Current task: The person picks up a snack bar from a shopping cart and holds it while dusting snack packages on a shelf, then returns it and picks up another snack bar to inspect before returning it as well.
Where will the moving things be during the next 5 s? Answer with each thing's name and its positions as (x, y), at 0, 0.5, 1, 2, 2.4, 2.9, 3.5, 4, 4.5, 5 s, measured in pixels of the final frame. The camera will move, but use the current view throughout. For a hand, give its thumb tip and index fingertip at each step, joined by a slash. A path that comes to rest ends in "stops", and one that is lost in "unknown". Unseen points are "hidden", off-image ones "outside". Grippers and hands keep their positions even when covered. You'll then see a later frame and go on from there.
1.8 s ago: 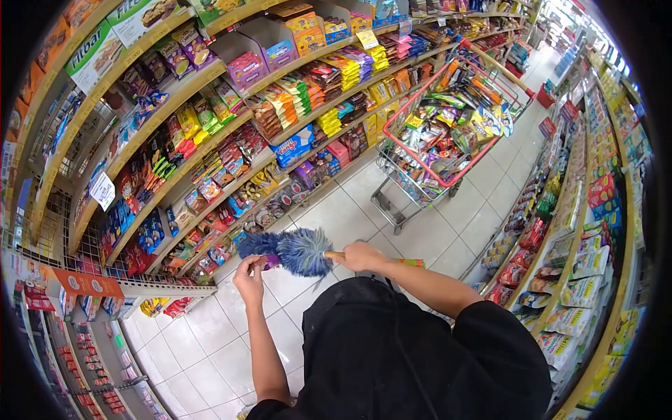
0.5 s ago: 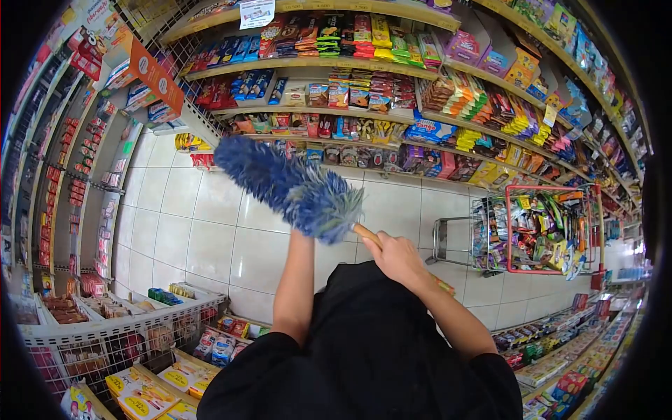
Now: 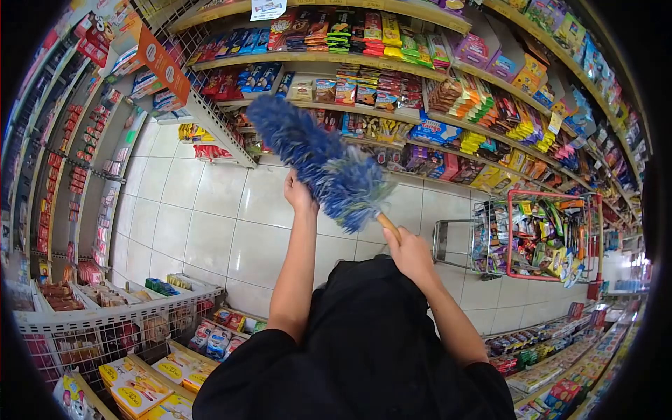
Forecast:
blue feather duster: (331, 173) (332, 171) (341, 160) (383, 168) (372, 176) (486, 180) (538, 208) (542, 189) (539, 175) (539, 175)
purple Bonita snack pack: hidden (303, 183) (331, 214) (330, 203) (376, 198) (422, 194) (429, 181) (389, 155) (379, 98) (377, 27)
left hand: (291, 168)/(297, 166) (296, 165)/(309, 158) (320, 192)/(334, 188) (303, 184)/(329, 179) (357, 176)/(372, 172) (423, 180)/(425, 185) (429, 170)/(429, 171) (385, 146)/(382, 144) (368, 73)/(388, 81) (369, 18)/(369, 17)
right hand: (388, 232)/(399, 241) (390, 235)/(396, 247) (386, 218)/(394, 227) (421, 235)/(426, 246) (423, 232)/(430, 240) (506, 235)/(506, 244) (543, 263)/(545, 260) (558, 197)/(560, 198) (387, 115)/(383, 121) (380, 44)/(383, 43)

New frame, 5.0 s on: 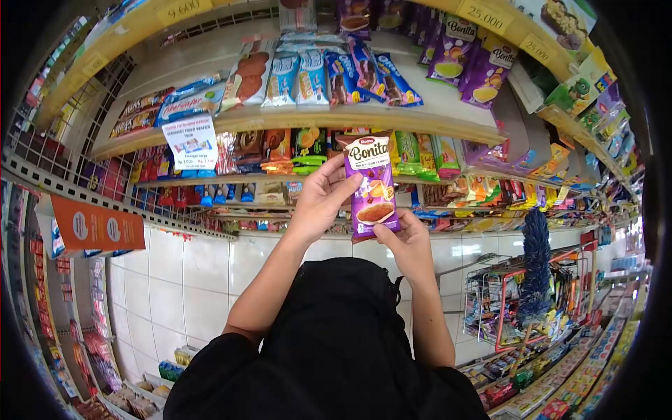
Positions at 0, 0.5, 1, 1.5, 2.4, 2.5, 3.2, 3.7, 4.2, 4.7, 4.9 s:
purple Bonita snack pack: (371, 186) (428, 194) (399, 30) (364, 22) (356, 26) (354, 25) (351, 16) hidden hidden hidden hidden
light blue and white snack bar: (311, 40) (311, 40) hidden hidden hidden hidden (292, 33) (287, 34) (283, 35) (281, 25) (283, 37)
left hand: (360, 178)/(356, 155) (414, 212)/(429, 167) (394, 44)/(390, 14) (362, 12)/(360, 4) (332, 42)/(313, 32) (333, 37)/(311, 30) (272, 44)/(254, 45) (274, 54)/(248, 51) stops
right hand: (377, 227)/(380, 212) (425, 205)/(434, 172) (496, 158)/(497, 144) (463, 90)/(461, 80) (356, 5)/(359, 1) (353, 6)/(356, 0) (345, 14)/(356, 1) (297, 23)/(309, 6) (296, 31)/(297, 20) (304, 24)/(296, 12) (308, 38)/(303, 24)

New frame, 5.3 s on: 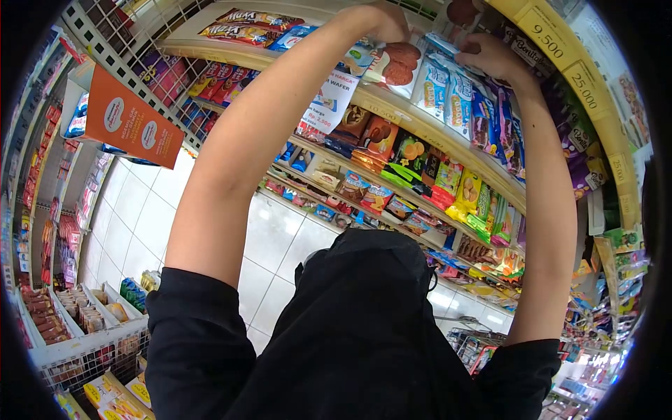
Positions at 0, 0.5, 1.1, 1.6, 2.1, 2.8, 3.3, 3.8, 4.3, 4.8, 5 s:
purple Bonita snack pack: hidden hidden hidden hidden hidden (504, 50) (510, 57) (525, 67) hidden hidden hidden
light blue and white snack bar: (442, 45) hidden hidden hidden (456, 54) (456, 54) (456, 54) (456, 54) hidden hidden hidden
left hand: (412, 41)/(396, 40) (401, 42)/(396, 25) (256, 167)/(256, 126) (237, 212)/(238, 183) (262, 221)/(267, 194) (263, 249)/(269, 223) (261, 256)/(267, 229) (273, 253)/(280, 232) (384, 261)/(364, 274) (403, 327)/(387, 330) (431, 346)/(418, 339)
right hand: (460, 59)/(463, 49) outside (451, 2)/(481, 14) (437, 26)/(443, 8) (463, 54)/(459, 40) (518, 57)/(556, 62) (505, 71)/(528, 73) (525, 115)/(553, 106) (426, 357)/(423, 359) (320, 402)/(320, 405) outside

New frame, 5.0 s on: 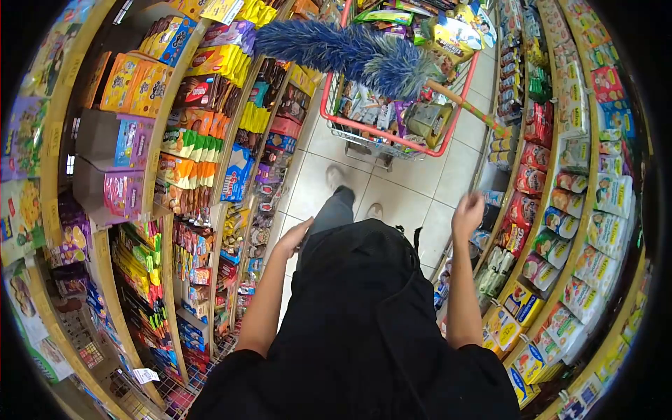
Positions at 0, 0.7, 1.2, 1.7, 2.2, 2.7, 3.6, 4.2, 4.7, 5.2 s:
blue feather duster: (362, 57) (364, 56) (525, 92) (464, 199) (482, 182) (465, 183) (473, 186) (531, 104) (329, 133) (282, 280)
light blue and white snack bar: hidden hidden hidden hidden hidden hidden (365, 44) (343, 45) hidden hidden
left hand: (311, 219)/(312, 226) (316, 119)/(318, 127) (398, 78)/(395, 83) (394, 98)/(383, 81) (387, 65)/(371, 62) (400, 97)/(389, 99) (350, 39)/(347, 40) (322, 31)/(340, 29) (275, 134)/(283, 123) (284, 277)/(286, 261)
right hand: (465, 197)/(474, 192) (454, 83)/(459, 78) (499, 187)/(500, 193) (462, 236)/(462, 241) (456, 247)/(457, 248) (455, 245)/(455, 250) (458, 238)/(454, 252) (517, 207)/(513, 220) (433, 131)/(444, 128) (358, 235)/(368, 220)

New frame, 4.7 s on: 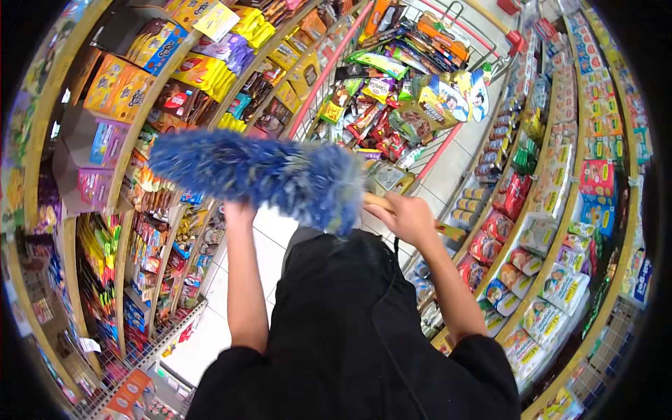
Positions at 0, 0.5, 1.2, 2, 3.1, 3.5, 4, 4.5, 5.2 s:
blue feather duster: (278, 181) (215, 309) (183, 328) (177, 340) (179, 304) (188, 296) (297, 166) (321, 137) (226, 185)
light blue and white snack bar: hidden hidden hidden hidden (224, 324) (220, 307) (214, 283) (192, 289) (100, 334)
left hand: (231, 169)/(241, 158) (216, 296)/(220, 283) (187, 311)/(192, 297) (196, 334)/(196, 324) (198, 316)/(205, 302) (197, 293)/(203, 282) (203, 276)/(214, 267) (180, 297)/(185, 289) (107, 343)/(102, 340)
right hand: (372, 208)/(388, 205) (277, 286)/(292, 271) (235, 331)/(251, 321) (220, 345)/(230, 336) (223, 308)/(238, 298) (240, 286)/(255, 273) (383, 206)/(392, 199) (403, 189)/(413, 178) (242, 240)/(246, 223)

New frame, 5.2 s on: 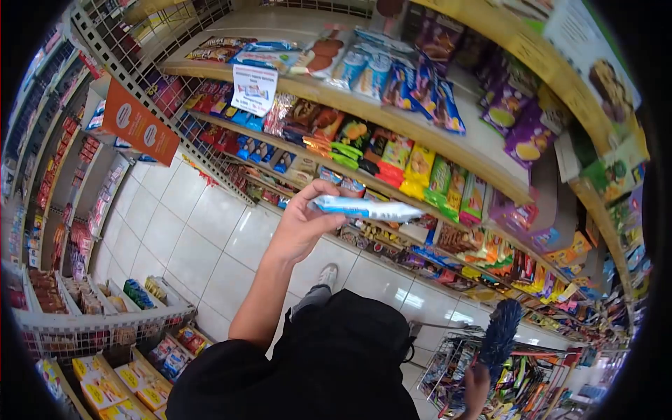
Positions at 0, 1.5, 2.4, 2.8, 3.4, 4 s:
blue feather duster: (494, 352) (507, 361) outside outside outside (460, 329)
green and yellow Fitbar snack bar: hidden hidden hidden hidden (501, 374) (448, 344)
left hand: (346, 220)/(339, 196) (426, 301)/(432, 287) (490, 390)/(488, 385) (456, 381)/(461, 372) (507, 369)/(501, 376) (467, 326)/(470, 326)
right hand: (465, 377)/(472, 373) (478, 381)/(477, 384) outside outside outside (452, 401)/(452, 400)

